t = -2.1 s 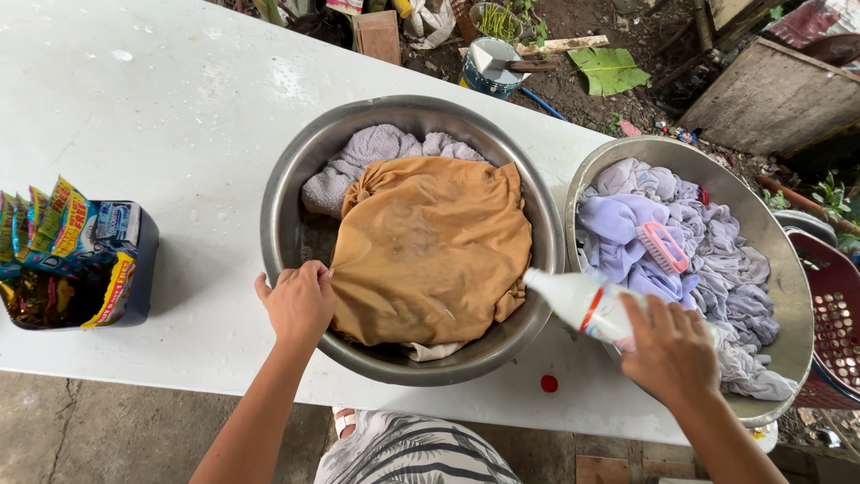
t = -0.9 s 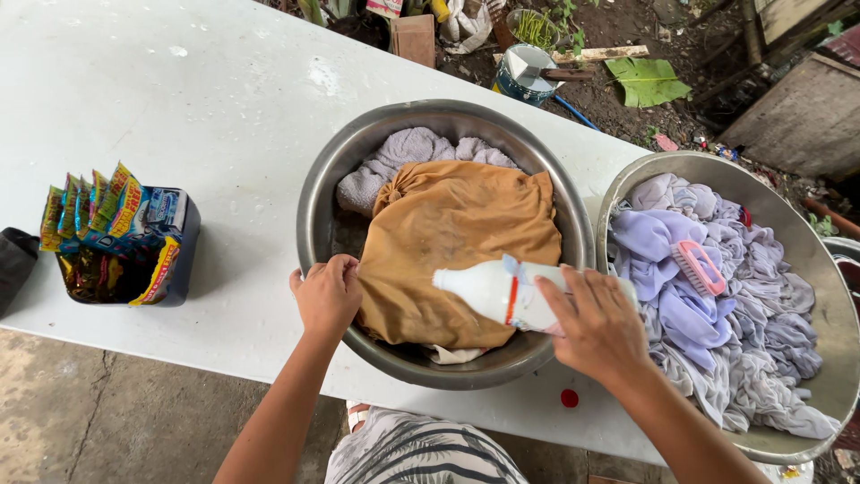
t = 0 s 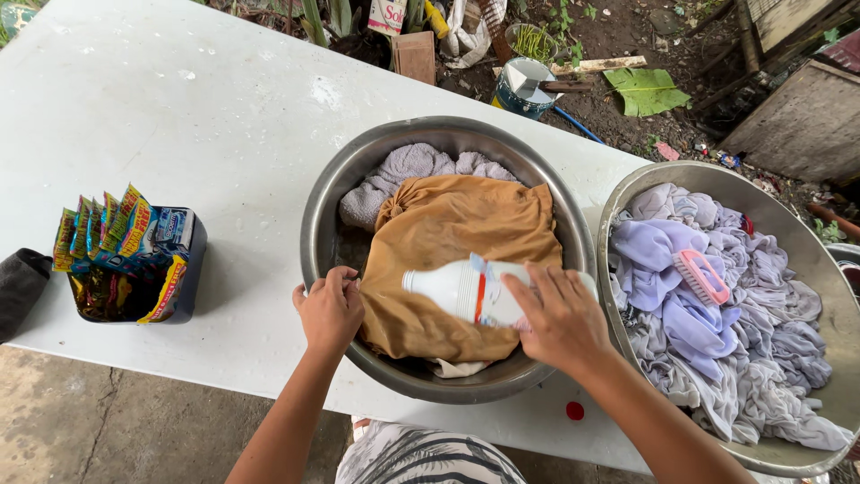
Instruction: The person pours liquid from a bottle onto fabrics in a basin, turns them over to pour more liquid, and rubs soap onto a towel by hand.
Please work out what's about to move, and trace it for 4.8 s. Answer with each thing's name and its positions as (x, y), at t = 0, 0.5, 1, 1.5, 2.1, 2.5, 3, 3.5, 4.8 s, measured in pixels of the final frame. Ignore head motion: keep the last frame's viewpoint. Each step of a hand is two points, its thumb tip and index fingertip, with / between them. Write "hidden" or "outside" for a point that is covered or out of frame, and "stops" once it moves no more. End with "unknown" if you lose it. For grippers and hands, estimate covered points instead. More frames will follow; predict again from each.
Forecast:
white plastic bleach bottle: (494, 292) (524, 265) (635, 370) (586, 367) (605, 367) (605, 367) (605, 367) (605, 367) (613, 329)
mustard-brown cloth: (460, 261) (453, 269) (457, 272) (468, 265) (435, 263) (445, 262) (467, 256) (463, 232) (458, 245)
left hand: (351, 283)/(352, 277) (356, 296)/(357, 295) (404, 219)/(386, 196) (446, 181)/(434, 168) (404, 232)/(377, 214) (387, 284)/(373, 275) (334, 217)/(348, 216) (374, 234)/(349, 198) (369, 323)/(366, 324)
right hand: (524, 322)/(509, 275) (542, 302)/(552, 256) (607, 387)/(661, 372) (556, 368)/(619, 369) (512, 305)/(541, 281) (503, 321)/(518, 317) (643, 264)/(636, 270) (565, 273)/(568, 261) (591, 354)/(651, 322)

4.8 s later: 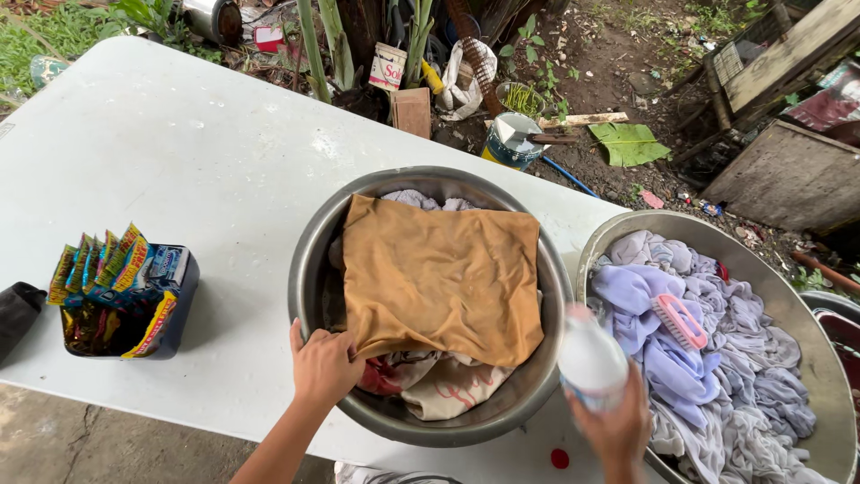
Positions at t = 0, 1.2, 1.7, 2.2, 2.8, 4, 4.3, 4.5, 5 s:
white plastic bleach bottle: (593, 366) (484, 222) (487, 216) (501, 281) (484, 301) (544, 269) (526, 297) (520, 294) (544, 280)
mustard-brown cloth: (442, 280) (427, 289) (429, 286) (431, 279) (432, 271) (437, 280) stops
right hand: (573, 392)/(630, 360) (498, 244)/(489, 194) (492, 243)/(491, 186) (518, 292)/(489, 255) (498, 306)/(466, 275) (562, 291)/(534, 245) (548, 313)/(520, 271) (539, 314)/(509, 273) (568, 302)/(542, 253)

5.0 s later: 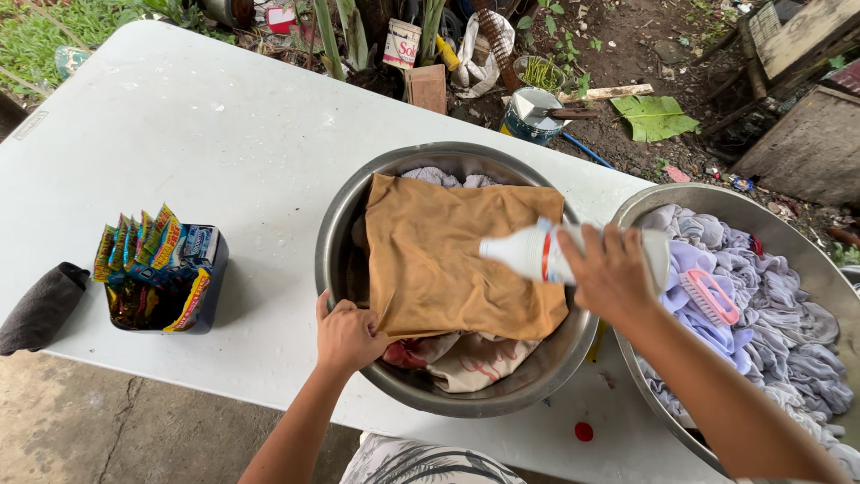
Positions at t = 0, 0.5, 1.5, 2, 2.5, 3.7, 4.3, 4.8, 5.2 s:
white plastic bleach bottle: (571, 254) (602, 247) (632, 277) (672, 264) (640, 244) (656, 214) (663, 296) (687, 310) (643, 348)
right hand: (595, 276)/(569, 227) (612, 277)/(594, 222) (642, 302)/(625, 254) (671, 288)/(667, 235) (641, 273)/(641, 215) (635, 241)/(657, 182) (674, 318)/(649, 267) (699, 328)/(678, 277) (638, 384)/(684, 340)

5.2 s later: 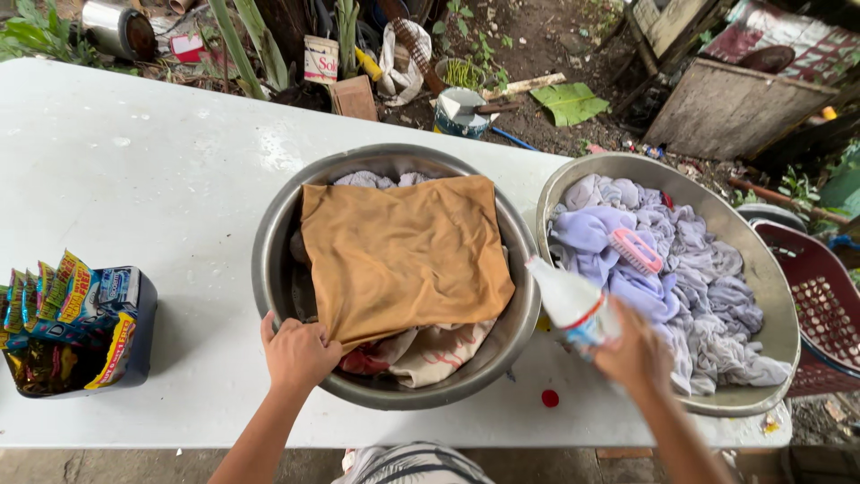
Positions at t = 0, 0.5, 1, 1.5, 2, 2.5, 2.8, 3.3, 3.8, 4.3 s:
white plastic bleach bottle: (582, 312) (556, 362) stops
left hand: (324, 342)/(317, 355) (326, 341)/(318, 347) (323, 346)/(319, 347) (325, 345)/(322, 345) (326, 346)/(323, 343) (324, 346)/(326, 345) (327, 343)/(327, 346) (326, 344)/(326, 347) (329, 348)/(328, 340) (330, 347)/(332, 323)
right hand: (584, 346)/(615, 297) (530, 370)/(582, 368) (487, 340)/(499, 325) (467, 341)/(470, 329) (461, 347)/(465, 336) stops

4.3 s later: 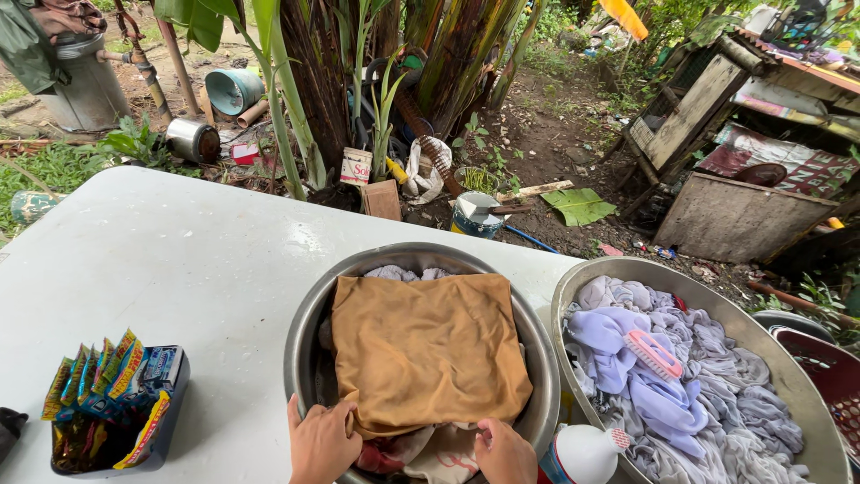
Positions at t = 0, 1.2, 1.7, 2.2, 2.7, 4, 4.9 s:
mustard-brown cloth: (427, 350) (432, 348) (430, 350) (429, 350) (431, 350) (444, 252) (427, 373)
left hand: (349, 430)/(352, 404) (344, 426)/(355, 403) (342, 429)/(354, 405) (342, 432)/(352, 407) (344, 423)/(352, 406) (345, 122)/(358, 125) (339, 389)/(320, 359)
right hand: (479, 437)/(483, 424) (479, 437)/(485, 426) (478, 439)/(483, 428) (478, 441)/(483, 430) (479, 443)/(483, 429) (627, 235)/(623, 235) (644, 423)/(661, 415)

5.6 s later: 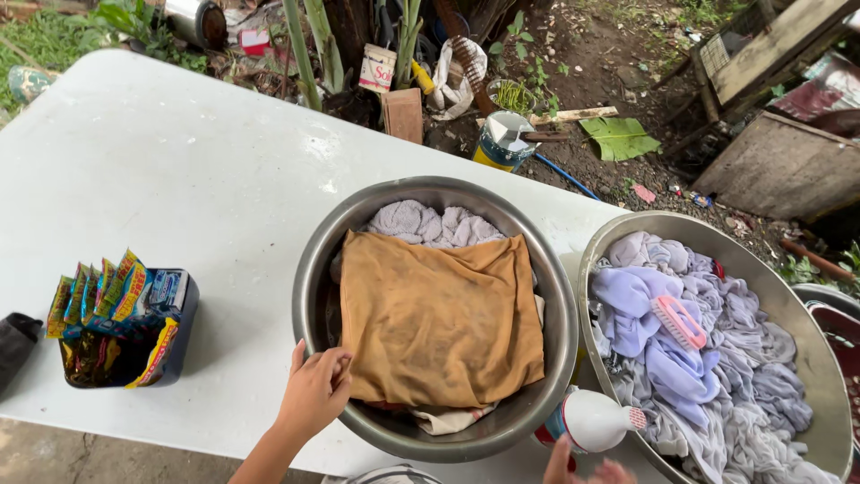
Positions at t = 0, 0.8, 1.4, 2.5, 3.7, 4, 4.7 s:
white plastic bleach bottle: (586, 421) (601, 412) (507, 319) (508, 248) (530, 295) (532, 320) (541, 333)
right hand: (581, 428)/(616, 436) (573, 412)/(635, 407) (522, 329)/(504, 289) (515, 266)/(512, 221) (541, 311)/(524, 271) (546, 333)/(527, 293) (561, 345)/(542, 302)

